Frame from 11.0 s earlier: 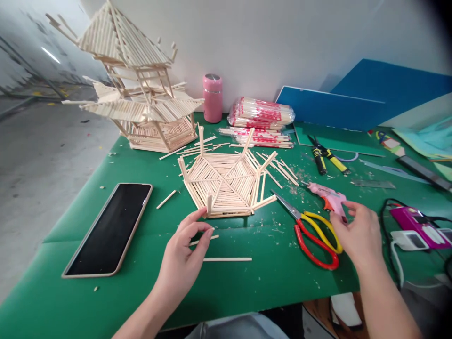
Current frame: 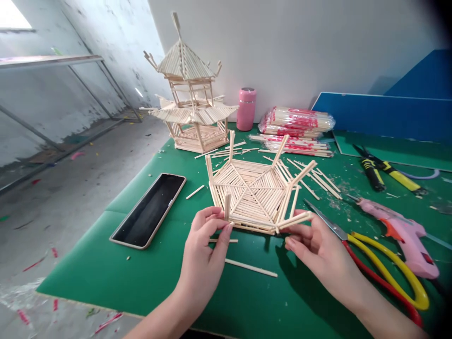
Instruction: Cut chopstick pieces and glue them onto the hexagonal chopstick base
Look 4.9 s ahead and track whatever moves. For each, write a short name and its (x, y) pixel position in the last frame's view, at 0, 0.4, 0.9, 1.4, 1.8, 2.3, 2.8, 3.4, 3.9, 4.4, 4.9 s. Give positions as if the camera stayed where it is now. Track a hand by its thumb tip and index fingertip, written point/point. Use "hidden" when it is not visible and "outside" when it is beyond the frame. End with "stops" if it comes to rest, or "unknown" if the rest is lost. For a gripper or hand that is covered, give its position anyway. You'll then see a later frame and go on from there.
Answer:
hexagonal chopstick base: (250, 190) (250, 190) (250, 190) (250, 190) (232, 192) (234, 192) (234, 191) (234, 191) (229, 190) (230, 189) (251, 192)
tiny cut chopstick piece: (231, 223) (228, 224) (228, 222) (217, 224) (215, 223) (216, 221) (216, 220) (217, 220) hidden hidden hidden
left hand: (229, 227)/(233, 233) (224, 229)/(227, 233) (225, 227)/(227, 229) (214, 232)/(216, 236) (212, 226)/(216, 231) (214, 225)/(217, 232) (214, 224)/(218, 233) (215, 223)/(217, 224) (206, 223)/(208, 208) (213, 218)/(216, 226) (235, 227)/(239, 237)
right hand: (287, 235)/(291, 217) (302, 236)/(307, 221) (298, 252)/(293, 237) (262, 276)/(243, 262) (230, 258)/(219, 245) (231, 257)/(219, 248) (232, 256)/(220, 247) (233, 256)/(220, 248) (227, 242)/(220, 222) (232, 248)/(226, 243) (267, 251)/(261, 238)

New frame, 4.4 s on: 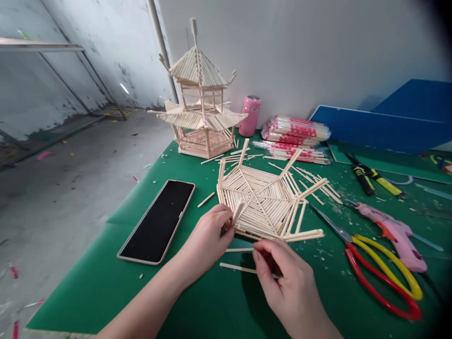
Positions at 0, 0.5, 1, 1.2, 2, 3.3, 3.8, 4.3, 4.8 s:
hexagonal chopstick base: (255, 198) (272, 200) (284, 198) (287, 196) (282, 196) (280, 196) stops
left hand: (234, 226)/(238, 235) (256, 235)/(261, 245) (287, 236)/(288, 247) stops
right hand: (260, 257)/(254, 252) (291, 258)/(283, 245) (315, 247)/(310, 237) (309, 248)/(304, 244) (303, 242)/(299, 246) (308, 247)/(303, 246) (301, 245)/(300, 246) (302, 241)/(299, 245) (303, 241)/(298, 245)

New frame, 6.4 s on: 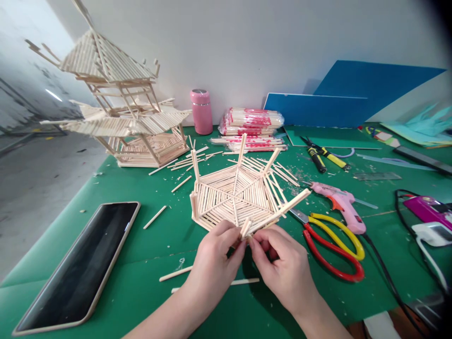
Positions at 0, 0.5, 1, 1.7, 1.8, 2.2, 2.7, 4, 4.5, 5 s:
left hand: (243, 239)/(247, 251) (243, 239)/(247, 252) (236, 243)/(237, 227) (192, 297)/(197, 281) (192, 294)/(198, 281) (199, 296)/(201, 277) (193, 290)/(199, 267) (214, 253)/(228, 231) (204, 254)/(217, 230) (187, 266)/(195, 267)
right hand: (257, 241)/(254, 248) (256, 241)/(253, 248) (300, 247)/(288, 259) (343, 241)/(319, 252) (342, 240)/(318, 251) (328, 229)/(335, 217) (332, 246)/(324, 228) (285, 232)/(296, 204) (278, 230)/(287, 202) (294, 236)/(292, 228)

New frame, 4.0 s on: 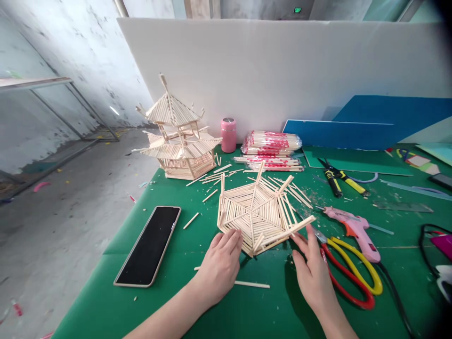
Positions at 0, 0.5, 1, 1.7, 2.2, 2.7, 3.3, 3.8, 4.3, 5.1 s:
short wooden chopstick length: (198, 268) (198, 268) (198, 268) (198, 268) (198, 268) (198, 268) (228, 263) (263, 279) (250, 269) (255, 265)
left hand: (236, 254)/(246, 239) (228, 254)/(238, 237) (219, 259)/(224, 261) (202, 256)/(208, 252) (205, 256)/(207, 243) (204, 252)/(205, 242) (219, 264)/(222, 269) (258, 281)/(265, 287) (244, 272)/(250, 273) (244, 268)/(245, 281)
right hand: (295, 248)/(307, 224) (289, 245)/(298, 221) (301, 251)/(300, 245) (305, 256)/(312, 239) (300, 256)/(308, 238) (296, 257)/(301, 240) (289, 260)/(289, 246) (272, 284)/(262, 275) (268, 269)/(262, 266) (273, 266)/(267, 263)

